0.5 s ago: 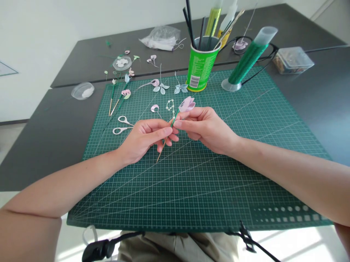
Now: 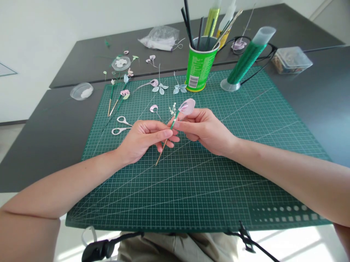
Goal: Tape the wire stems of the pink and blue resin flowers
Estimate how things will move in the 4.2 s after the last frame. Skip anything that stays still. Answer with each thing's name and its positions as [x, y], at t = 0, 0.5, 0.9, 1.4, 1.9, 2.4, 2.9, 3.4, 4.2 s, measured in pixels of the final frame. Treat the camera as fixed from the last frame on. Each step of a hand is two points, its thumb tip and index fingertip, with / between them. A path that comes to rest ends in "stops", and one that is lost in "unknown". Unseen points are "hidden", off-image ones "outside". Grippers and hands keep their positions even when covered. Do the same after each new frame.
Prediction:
left hand: [178, 132]/[172, 138] [178, 135]/[165, 137] [182, 138]/[161, 136] [180, 134]/[170, 137] [178, 133]/[170, 138] [179, 135]/[164, 138] [182, 138]/[162, 137] [183, 140]/[164, 137] [179, 132]/[171, 139]
right hand: [169, 131]/[175, 127] [167, 132]/[175, 128] [165, 133]/[173, 130] [166, 132]/[172, 130] [167, 132]/[174, 127] [165, 131]/[174, 129] [164, 137]/[174, 132] [164, 135]/[172, 132] [166, 130]/[174, 128]

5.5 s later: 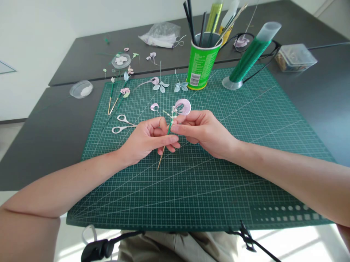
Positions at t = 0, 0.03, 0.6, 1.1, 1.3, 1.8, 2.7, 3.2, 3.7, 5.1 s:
left hand: [185, 139]/[164, 137] [185, 140]/[165, 137] [185, 141]/[165, 136] [178, 134]/[176, 140] [179, 135]/[176, 141] [184, 139]/[166, 142] [189, 149]/[160, 142] [188, 149]/[162, 142] [182, 138]/[166, 140] [180, 129]/[167, 130]
right hand: [165, 134]/[174, 131] [166, 134]/[174, 131] [166, 137]/[174, 131] [166, 131]/[175, 128] [166, 130]/[174, 127] [166, 133]/[176, 129] [167, 138]/[177, 132] [166, 142]/[175, 137] [167, 133]/[175, 129] [168, 125]/[173, 123]

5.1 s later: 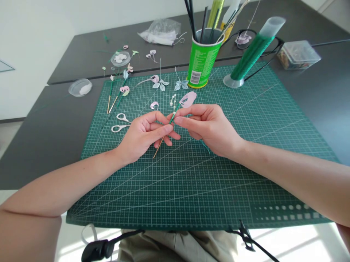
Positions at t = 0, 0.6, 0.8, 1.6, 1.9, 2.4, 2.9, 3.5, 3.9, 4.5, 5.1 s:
left hand: [181, 128]/[167, 128] [182, 132]/[168, 129] [179, 127]/[173, 129] [179, 128]/[175, 135] [178, 129]/[174, 135] [179, 130]/[170, 136] [182, 135]/[167, 137] [184, 142]/[164, 138] [185, 145]/[169, 137] [184, 139]/[162, 140] [185, 142]/[159, 137]
right hand: [169, 123]/[173, 121] [166, 126]/[178, 125] [166, 127]/[177, 124] [166, 126]/[177, 124] [167, 126]/[177, 125] [166, 127]/[177, 126] [167, 126]/[176, 127] [166, 129]/[176, 128] [166, 130]/[179, 130] [166, 132]/[175, 130] [166, 134]/[176, 133]

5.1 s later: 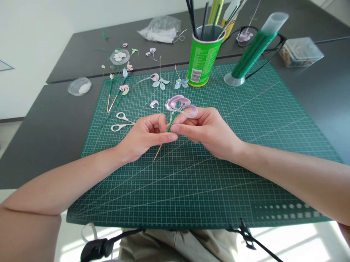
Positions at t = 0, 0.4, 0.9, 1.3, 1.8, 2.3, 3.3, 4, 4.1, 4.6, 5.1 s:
left hand: [184, 141]/[158, 136] [185, 144]/[160, 138] [176, 126]/[178, 134] [178, 127]/[178, 134] [179, 131]/[174, 136] [183, 139]/[167, 139] [184, 134]/[161, 134] [179, 126]/[178, 132] [179, 126]/[178, 132] [180, 130]/[171, 136] [183, 132]/[166, 134]
right hand: [166, 133]/[176, 132] [165, 135]/[176, 134] [165, 128]/[179, 127] [167, 125]/[178, 126] [166, 126]/[178, 127] [166, 127]/[177, 128] [166, 127]/[177, 128] [168, 122]/[178, 127] stops

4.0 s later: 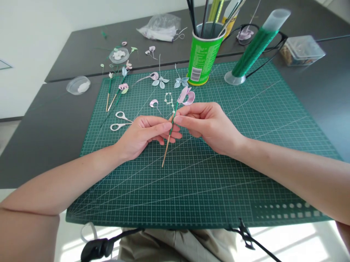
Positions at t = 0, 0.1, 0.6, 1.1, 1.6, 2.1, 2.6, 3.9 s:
left hand: [178, 125]/[178, 131] [179, 125]/[178, 131] [180, 129]/[171, 135] [182, 131]/[166, 133] [184, 134]/[163, 134] [183, 136]/[163, 134] [178, 130]/[176, 131] [184, 134]/[164, 131]
right hand: [167, 121]/[177, 125] [167, 121]/[177, 125] [166, 123]/[176, 127] [166, 123]/[175, 127] [166, 124]/[175, 128] [166, 128]/[174, 128] [168, 124]/[175, 127] [167, 123]/[175, 129]

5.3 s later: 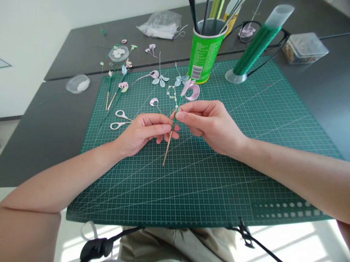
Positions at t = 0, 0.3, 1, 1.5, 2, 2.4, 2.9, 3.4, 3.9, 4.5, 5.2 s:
left hand: [178, 130]/[178, 130] [177, 130]/[177, 132] [181, 131]/[172, 133] [181, 139]/[165, 134] [185, 146]/[161, 134] [185, 146]/[158, 133] [187, 144]/[167, 136] [179, 130]/[175, 132] [183, 134]/[168, 134] [184, 142]/[166, 133] [184, 146]/[163, 135]
right hand: [170, 115]/[176, 124] [168, 116]/[177, 124] [168, 123]/[175, 128] [166, 124]/[175, 130] [166, 127]/[173, 129] [165, 129]/[173, 130] [166, 127]/[173, 131] [167, 123]/[179, 130] [168, 122]/[176, 129] [167, 126]/[174, 128] [167, 128]/[175, 128]

